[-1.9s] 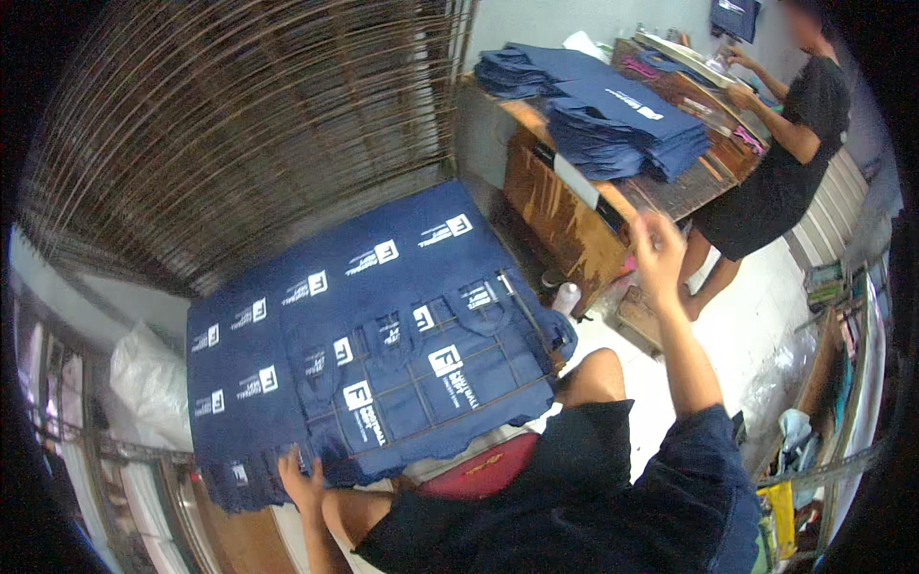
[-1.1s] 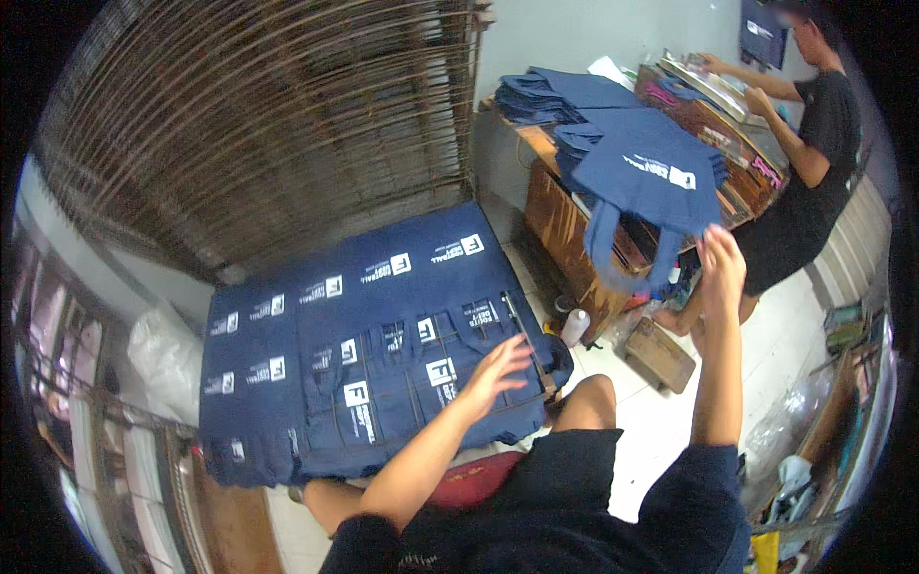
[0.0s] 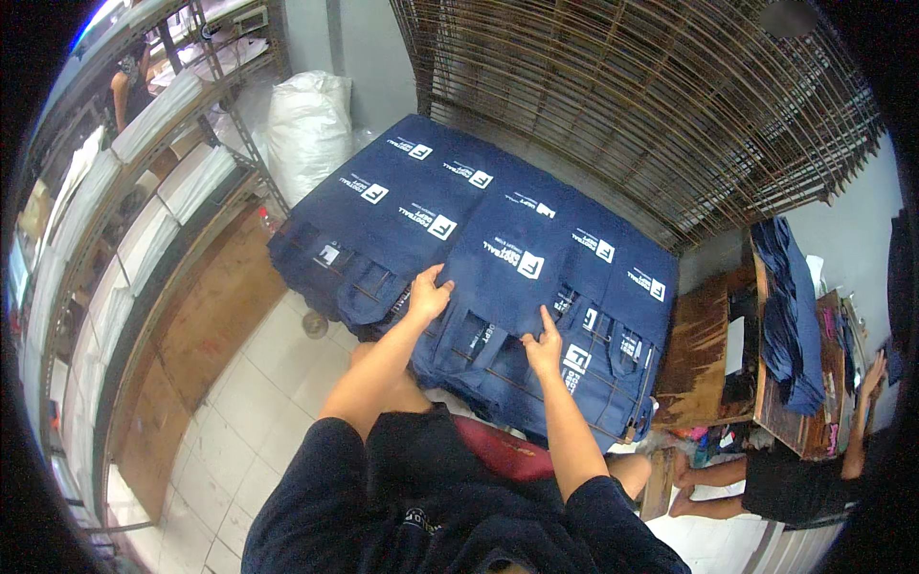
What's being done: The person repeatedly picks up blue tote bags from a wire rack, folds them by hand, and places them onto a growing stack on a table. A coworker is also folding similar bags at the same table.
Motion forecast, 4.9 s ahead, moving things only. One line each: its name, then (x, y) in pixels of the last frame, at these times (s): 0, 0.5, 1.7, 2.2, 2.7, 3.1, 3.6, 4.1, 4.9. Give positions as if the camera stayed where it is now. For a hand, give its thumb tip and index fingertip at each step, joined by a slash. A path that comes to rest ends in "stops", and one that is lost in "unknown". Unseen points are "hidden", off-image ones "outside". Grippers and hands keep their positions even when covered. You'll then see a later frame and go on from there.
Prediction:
blue tote bag with white logo: hidden hidden (809, 347) (809, 347) (818, 362) (768, 453) (723, 466) (660, 313) (564, 314)
left hand: (453, 282)/(447, 266) (434, 286)/(429, 270) (418, 293)/(405, 267) (411, 357)/(401, 335) (523, 389)/(525, 371) (698, 412)/(690, 445) (695, 416)/(695, 429) (616, 314)/(617, 264) (511, 334)/(507, 311)
right hand: (529, 338)/(544, 309) (512, 340)/(531, 313) (574, 344)/(586, 329) (804, 391)/(814, 383) (817, 401)/(820, 398) (762, 518)/(759, 515) (748, 521)/(765, 495) (715, 377)/(726, 353) (592, 377)/(598, 371)

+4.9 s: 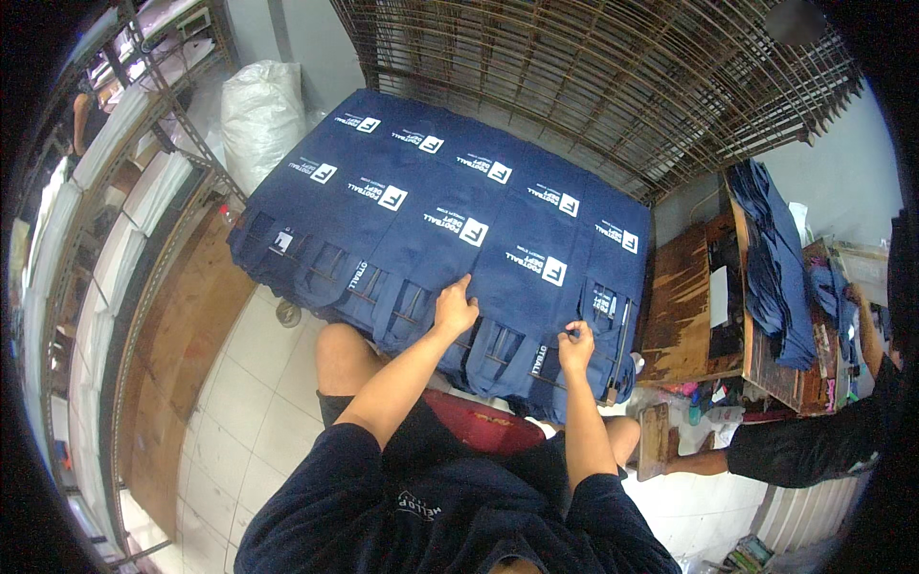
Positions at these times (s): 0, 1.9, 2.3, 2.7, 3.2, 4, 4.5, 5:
left hand: (472, 299)/(465, 275) (485, 450)/(476, 438) (490, 453)/(476, 444) (500, 455)/(478, 448) (499, 454)/(477, 447) (499, 455)/(478, 448) (495, 454)/(472, 449) (487, 449)/(464, 442)
right hand: (565, 336)/(570, 329) (594, 396)/(603, 389) (606, 395)/(619, 390) (604, 394)/(616, 389) (606, 392)/(617, 389) (605, 394)/(619, 389) (632, 395)/(644, 393) (818, 359)/(815, 359)

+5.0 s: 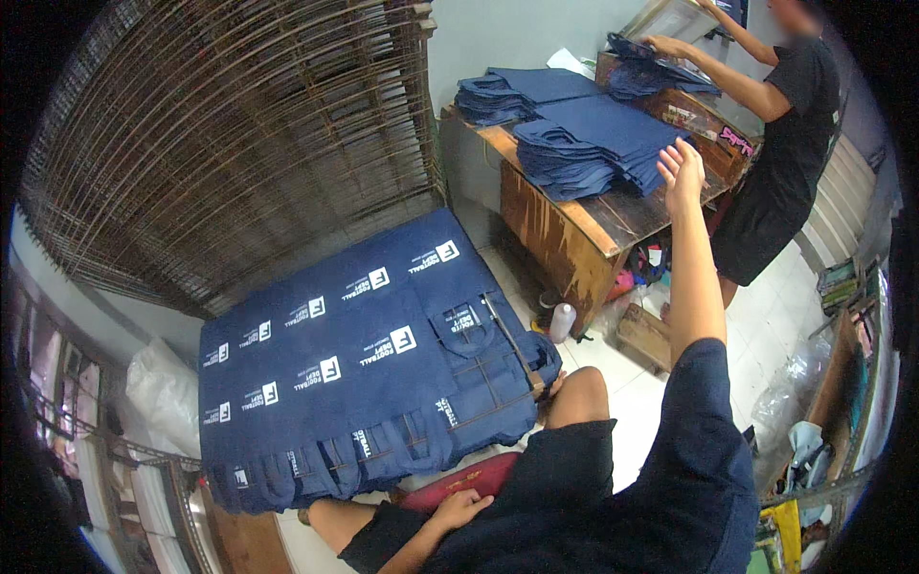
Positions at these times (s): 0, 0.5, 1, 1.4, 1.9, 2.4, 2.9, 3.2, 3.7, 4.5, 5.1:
blue tote bag with white logo: hidden (579, 97) (598, 186) (536, 298) (463, 284) (466, 315) (465, 317) (464, 318) (466, 319) stops
left hand: (492, 499)/(477, 507) (488, 499)/(474, 507) (523, 383)/(577, 384) (550, 422)/(548, 391) (452, 373)/(431, 353) (456, 384)/(432, 365) (454, 389)/(435, 374) (452, 391)/(435, 376) (452, 392)/(434, 377) (333, 227)/(306, 193) (324, 245)/(308, 220)
right hand: (678, 140)/(679, 141) (619, 113)/(624, 121) (688, 176)/(670, 138) (621, 308)/(558, 254) (545, 314)/(537, 285) (536, 334)/(532, 315) (536, 336)/(531, 319) (535, 338)/(530, 322) (535, 339)/(531, 324) (573, 331)/(576, 319) (694, 188)/(694, 180)

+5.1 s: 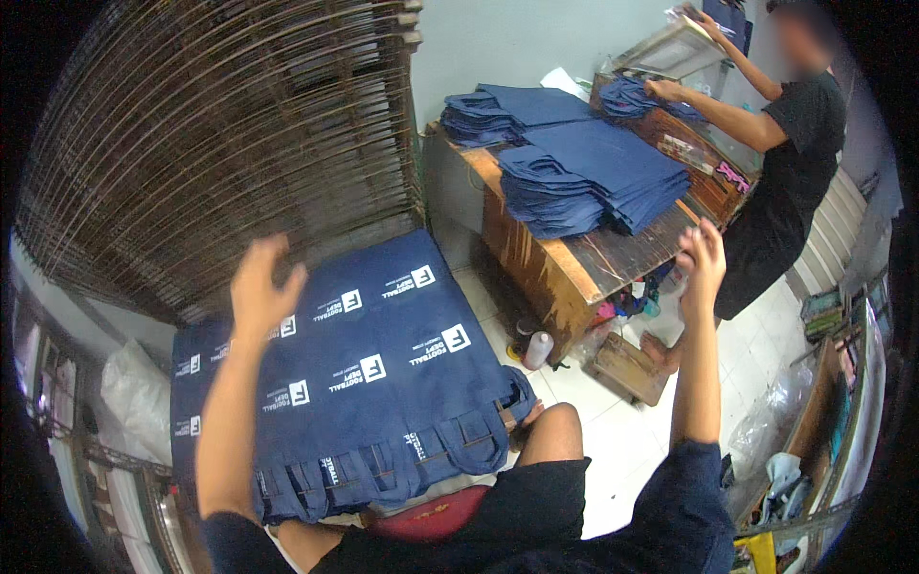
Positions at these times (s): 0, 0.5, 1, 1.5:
blue tote bag with white logo: hidden (625, 133) (548, 247) (270, 403)
left hand: (300, 269)/(285, 241) (374, 478)/(362, 465) (557, 446)/(527, 368) (251, 387)/(226, 351)
right hand: (700, 234)/(701, 223) (662, 147)/(652, 145) (621, 259)/(607, 237) (428, 435)/(386, 444)

